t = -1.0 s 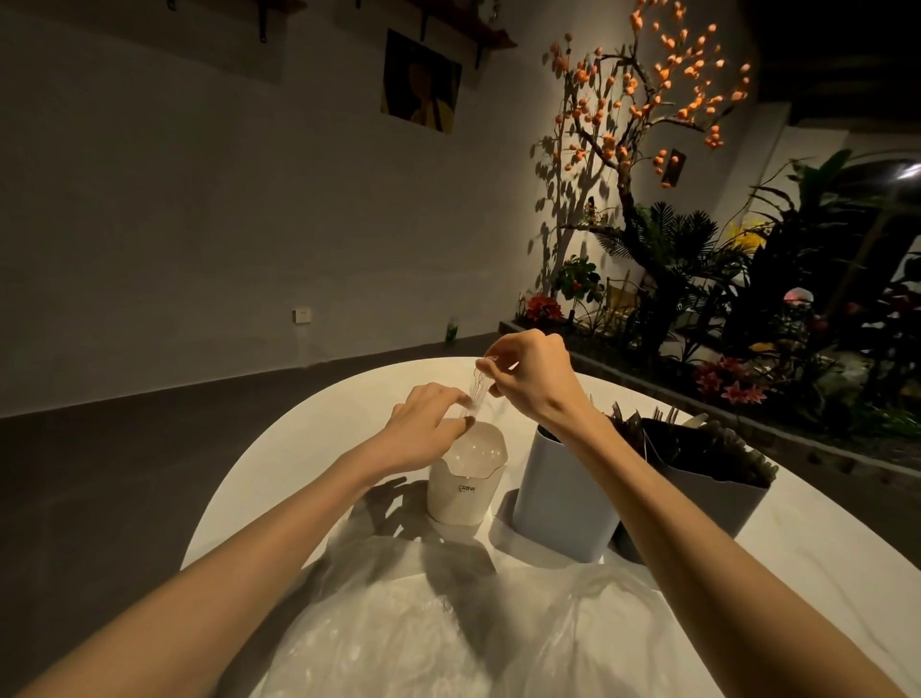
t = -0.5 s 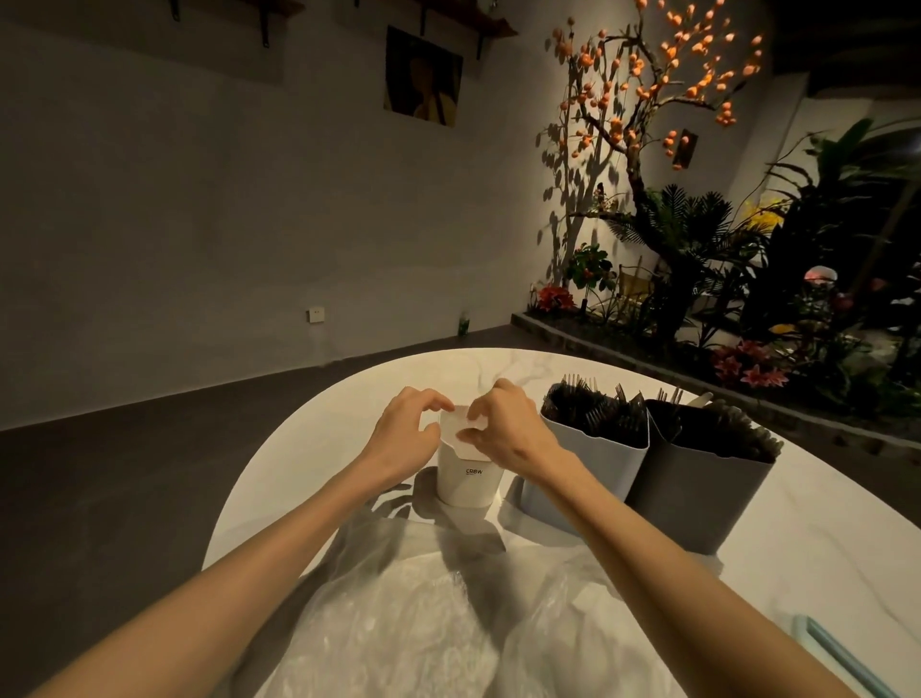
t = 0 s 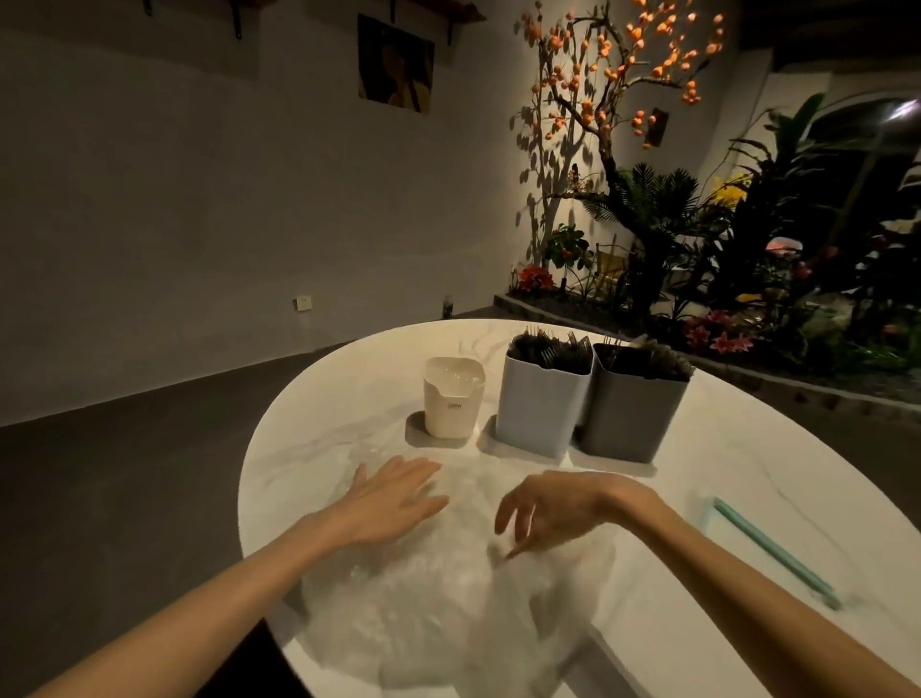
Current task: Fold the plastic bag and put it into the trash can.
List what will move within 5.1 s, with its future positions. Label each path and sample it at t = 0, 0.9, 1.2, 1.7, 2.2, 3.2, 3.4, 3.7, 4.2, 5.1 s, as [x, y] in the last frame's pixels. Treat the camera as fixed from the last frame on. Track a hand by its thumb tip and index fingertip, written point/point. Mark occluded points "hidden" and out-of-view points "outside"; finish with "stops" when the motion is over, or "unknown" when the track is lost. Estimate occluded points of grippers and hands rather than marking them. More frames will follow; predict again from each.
translucent plastic bag: [453, 576] [502, 552] [582, 462] [560, 439] [545, 405] [621, 509] [647, 527] [634, 480] [598, 483] [643, 423]
left hand: [443, 495]/[440, 462] [409, 411]/[410, 402] [438, 377]/[442, 362] [481, 276]/[465, 278] [486, 203]/[483, 202] [671, 283]/[618, 250] [677, 313]/[650, 346] [606, 231]/[602, 260] [653, 236]/[634, 271] [533, 312]/[508, 288]
right hand: [508, 549]/[493, 533] [508, 528]/[497, 496] [629, 383]/[621, 376] [633, 340]/[640, 318] [689, 348]/[690, 346] [636, 388]/[619, 378] [667, 396]/[643, 386] [732, 456]/[710, 448] [677, 433]/[660, 371] [800, 373]/[793, 339]

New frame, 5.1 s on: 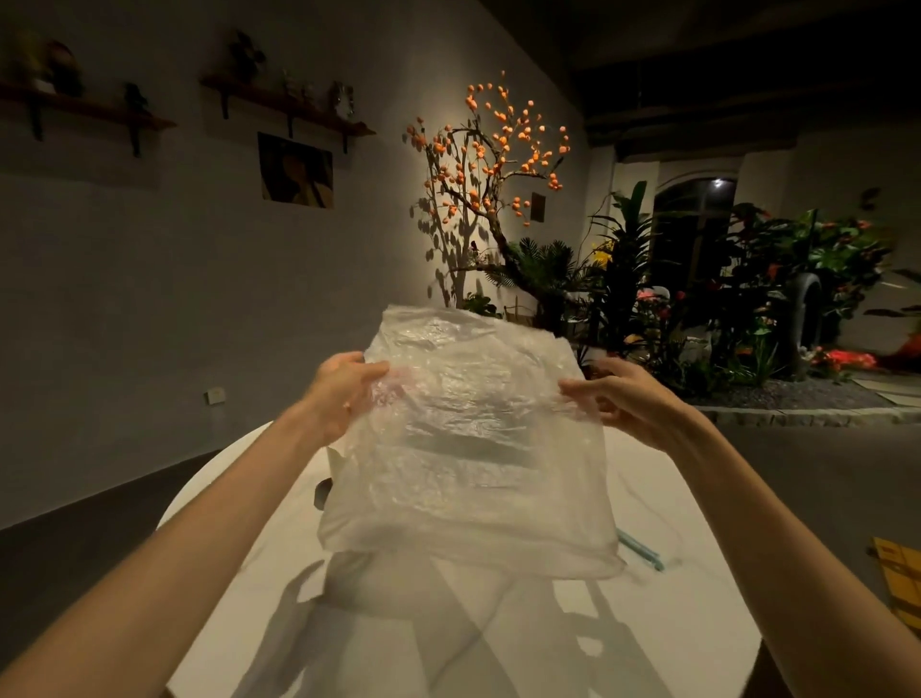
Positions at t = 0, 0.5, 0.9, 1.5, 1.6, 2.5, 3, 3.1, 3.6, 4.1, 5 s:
translucent plastic bag: [472, 439] [467, 436] [430, 454] [492, 430] [492, 429] [493, 604] [512, 622] [511, 614] [512, 559] [571, 562] outside
teal bag sealing clip: [633, 545] [633, 545] [633, 545] [633, 545] [633, 545] [633, 545] [589, 508] [587, 507] [552, 497] hidden hidden
left hand: [390, 370]/[374, 354] [384, 361]/[379, 359] [415, 341]/[421, 330] [471, 409]/[468, 401] [465, 415]/[459, 400] [455, 539]/[459, 533] [513, 630]/[495, 565] [512, 615]/[493, 562] [501, 529]/[495, 507] [562, 524]/[576, 526] outside
right hand: [557, 386]/[569, 365] [570, 397]/[574, 391] [464, 425]/[456, 420] [518, 403]/[518, 405] [522, 401]/[525, 402] [515, 568]/[536, 567] [550, 497]/[593, 512] [554, 512]/[583, 518] [518, 478]/[519, 479] [571, 520]/[582, 490] outside

